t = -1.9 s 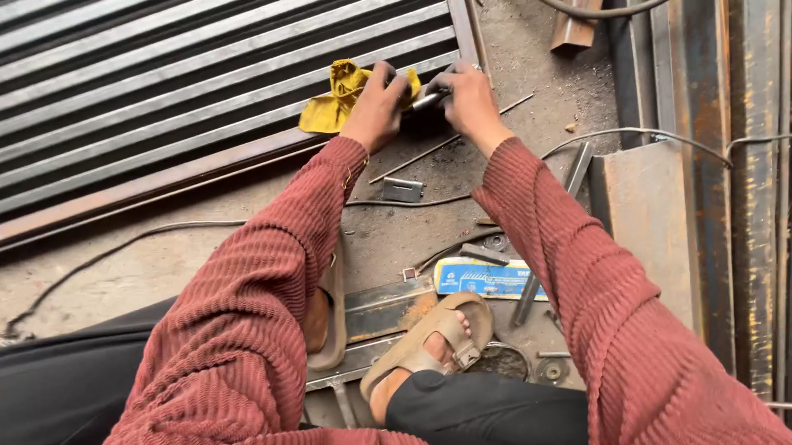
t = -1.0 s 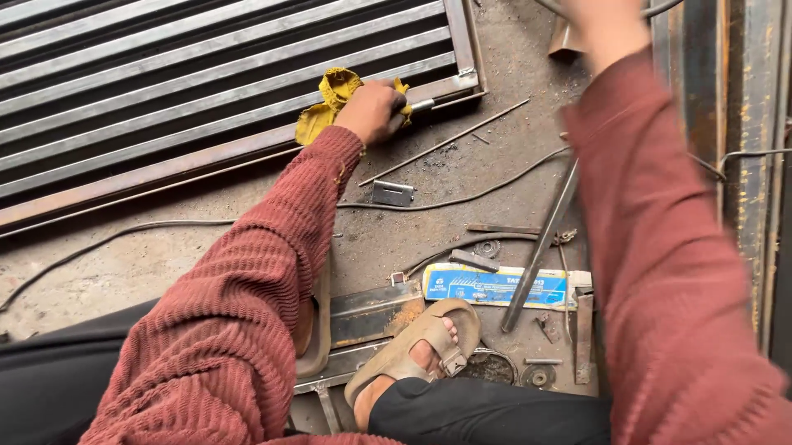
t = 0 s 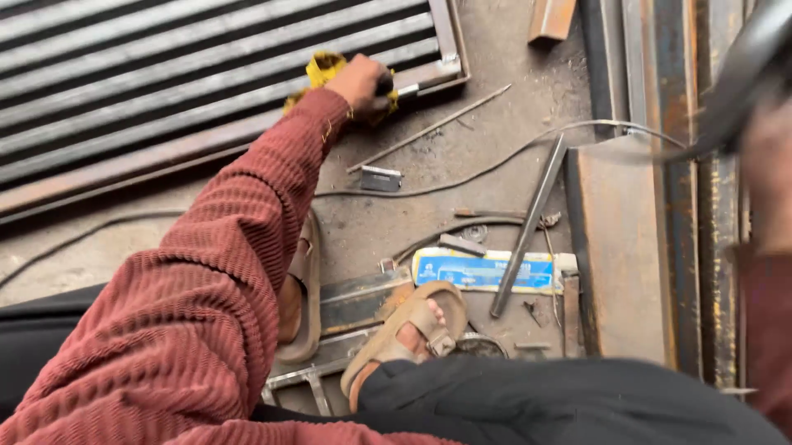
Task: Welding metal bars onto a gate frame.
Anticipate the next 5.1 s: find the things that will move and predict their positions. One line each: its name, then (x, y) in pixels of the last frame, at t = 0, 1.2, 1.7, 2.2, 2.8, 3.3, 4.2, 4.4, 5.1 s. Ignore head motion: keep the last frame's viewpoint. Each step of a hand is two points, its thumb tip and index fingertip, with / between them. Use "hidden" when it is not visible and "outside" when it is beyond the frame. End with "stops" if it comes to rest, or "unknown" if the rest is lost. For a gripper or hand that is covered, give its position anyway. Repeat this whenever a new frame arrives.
yellow cloth: (324, 74) (332, 80) (335, 80) (339, 81) (334, 81) (327, 72) (300, 87) (299, 82) (291, 101)
welding electrode holder: (742, 80) (458, 197) (466, 191) (469, 187) (467, 193) (500, 173) (492, 167) (491, 168) (477, 168)
steel barrel hinge: (405, 91) (411, 105) hidden hidden hidden (408, 99) (392, 96) (390, 97) (411, 106)
left hand: (387, 102)/(391, 91) (384, 108)/(388, 91) (385, 115)/(384, 107) (392, 115)/(394, 105) (392, 116)/(393, 101) (385, 104)/(387, 88) (370, 101)/(368, 87) (367, 100)/(365, 91) (357, 118)/(351, 110)
right hand: (729, 131)/(750, 88) (439, 237)/(487, 162) (446, 238)/(493, 162) (448, 234)/(496, 159) (446, 239)/(493, 166) (464, 208)/(533, 153) (453, 209)/(520, 154) (452, 208)/(520, 156) (451, 208)/(497, 153)

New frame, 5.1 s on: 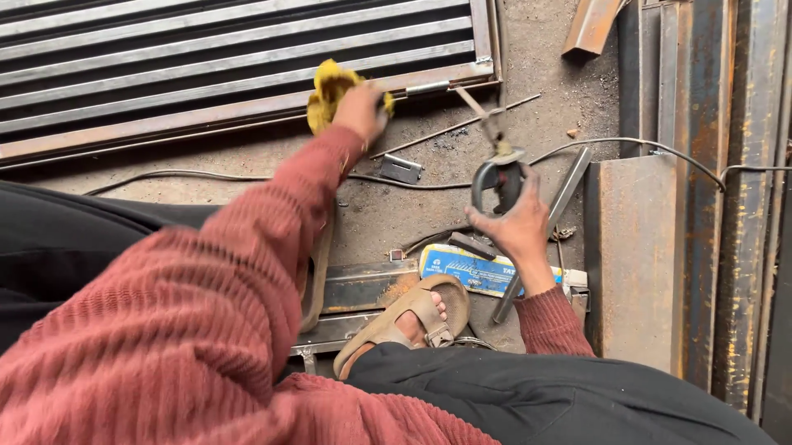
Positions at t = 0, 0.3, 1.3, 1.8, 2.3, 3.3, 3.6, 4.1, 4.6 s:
yellow cloth: (332, 94) (435, 263) (442, 262) stops
welding electrode holder: (500, 177) (476, 186) (477, 179) (476, 180) (476, 181) (481, 181) (480, 180) (481, 182) (492, 183)
left hand: (390, 119)/(387, 110) (462, 245)/(462, 225) (469, 247)/(464, 214) (470, 248)/(463, 215) (468, 246)/(461, 217) (471, 246)/(463, 215) (471, 245)/(467, 213) (471, 245)/(466, 214) (478, 245)/(480, 206)
right hand: (468, 212)/(521, 164) (464, 232)/(496, 155) (472, 232)/(492, 153) (473, 230)/(490, 154) (471, 229)/(489, 153) (473, 228)/(493, 152) (473, 227)/(494, 151) (473, 229)/(494, 151) (475, 226)/(497, 160)

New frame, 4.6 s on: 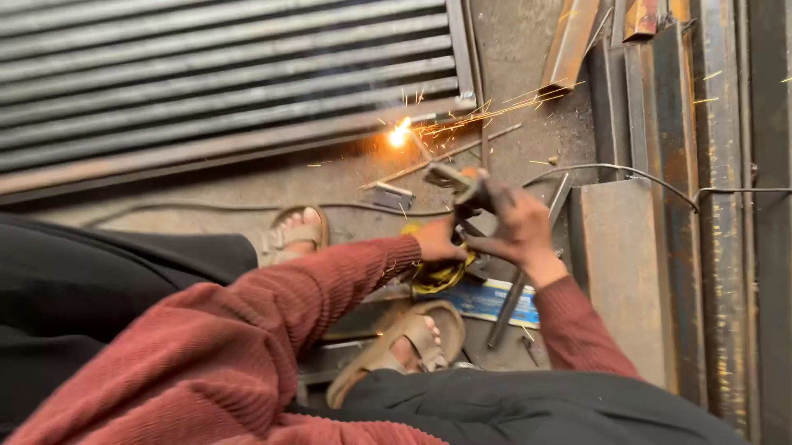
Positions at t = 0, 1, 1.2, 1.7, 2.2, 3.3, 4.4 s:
yellow cloth: (436, 272) (488, 254) (483, 256) (484, 260) (483, 259) (486, 262) (480, 234)
welding electrode holder: (476, 195) (478, 162) (471, 167) (472, 173) (473, 171) (479, 174) (614, 171)
left hand: (465, 257)/(464, 220) (493, 224)/(493, 196) (490, 227)/(490, 198) (490, 229)/(489, 198) (490, 230)/(491, 196) (492, 233)/(493, 204) (467, 244)/(478, 234)
right hand: (463, 237)/(481, 173) (483, 209)/(463, 134) (482, 210)/(458, 139) (483, 215)/(458, 145) (484, 211)/(469, 145) (487, 215)/(470, 149) (595, 218)/(626, 133)

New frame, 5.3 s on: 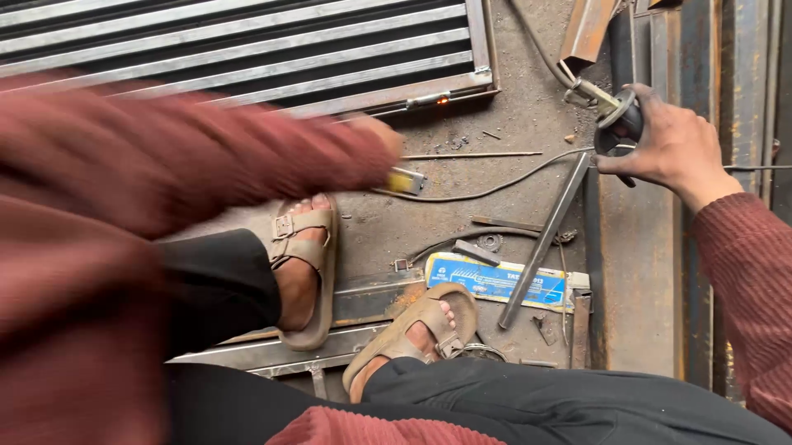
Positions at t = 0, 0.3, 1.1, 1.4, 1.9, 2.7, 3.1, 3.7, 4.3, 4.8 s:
yellow cloth: (398, 182) (200, 114) (287, 285) (349, 280) (277, 90) (277, 89) (275, 90) (270, 90) (309, 101) (312, 104)
welding electrode holder: (619, 121) (601, 126) (532, 77) (533, 84) (561, 95) stops
long thin welding rod: (464, 156) (464, 156) (464, 156) (464, 156) (444, 107) (287, 57) (239, 58) (249, 62) (299, 93) (300, 93)
left hand: (365, 158)/(375, 138) (174, 82)/(198, 52) (309, 198)/(319, 179) (317, 232)/(323, 214) (311, 108)/(323, 87) (319, 114)/(315, 88) (317, 114)/(316, 91) (314, 122)/(312, 93) (343, 114)/(320, 88) (343, 115)/(324, 92)
right hand: (597, 170)/(630, 87) (577, 168)/(605, 110) (521, 129)/(532, 79) (513, 143)/(518, 91) (503, 145)/(496, 130) (403, 117)/(387, 104) (360, 102)/(341, 87) (370, 104)/(354, 92) (358, 112)/(359, 101) (369, 111)/(362, 99)

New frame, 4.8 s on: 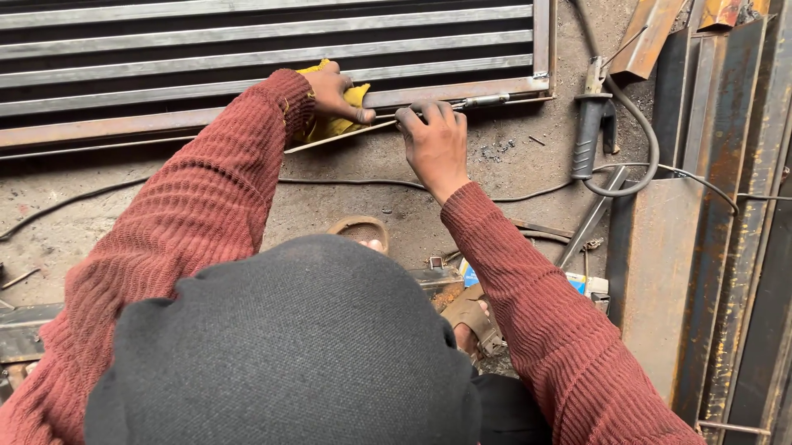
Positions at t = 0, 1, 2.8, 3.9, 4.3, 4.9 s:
yellow cloth: (332, 104) (316, 103) (287, 84) (282, 81) (284, 91) (317, 84)
welding electrode holder: (592, 120) (581, 115) hidden (564, 63) (562, 74) (672, 28)
long thin welding rod: (374, 127) (366, 135) (345, 116) (344, 105) (345, 116) (362, 118)
left hand: (369, 122)/(341, 89) (358, 136)/(327, 92) (333, 126)/(302, 78) (328, 116)/(298, 68) (334, 123)/(304, 75) (356, 124)/(327, 81)
right hand: (405, 125)/(400, 112) (554, 150)/(591, 128) unknown

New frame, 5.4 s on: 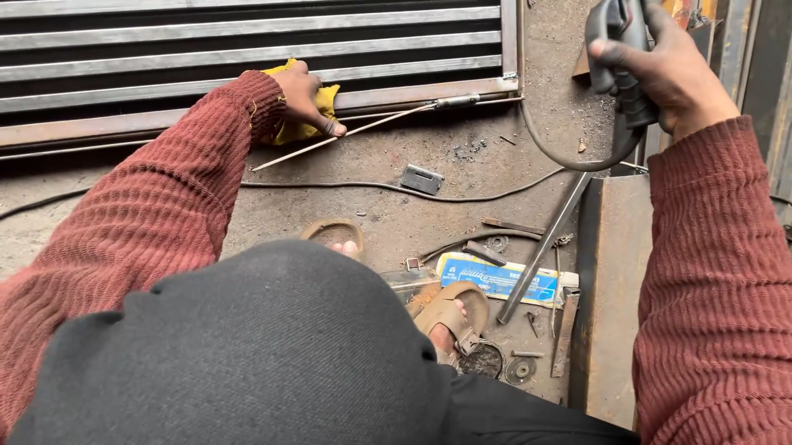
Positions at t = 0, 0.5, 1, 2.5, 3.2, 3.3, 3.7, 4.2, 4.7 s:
yellow cloth: (303, 105) (300, 109) (303, 114) (303, 117) (308, 122) (309, 120) (307, 119) (306, 118) (300, 120)
welding electrode holder: (622, 43) (557, 62) (521, 84) (527, 100) (531, 100) (531, 101) (534, 102) (534, 102) (526, 103)
right hand: (599, 54)/outside (545, 98)/(561, 48) (524, 110)/(531, 76) (525, 115)/(521, 110) (528, 118)/(528, 102) (529, 118)/(527, 97) (529, 120)/(528, 105) (530, 120)/(527, 107) (523, 122)/(523, 110)

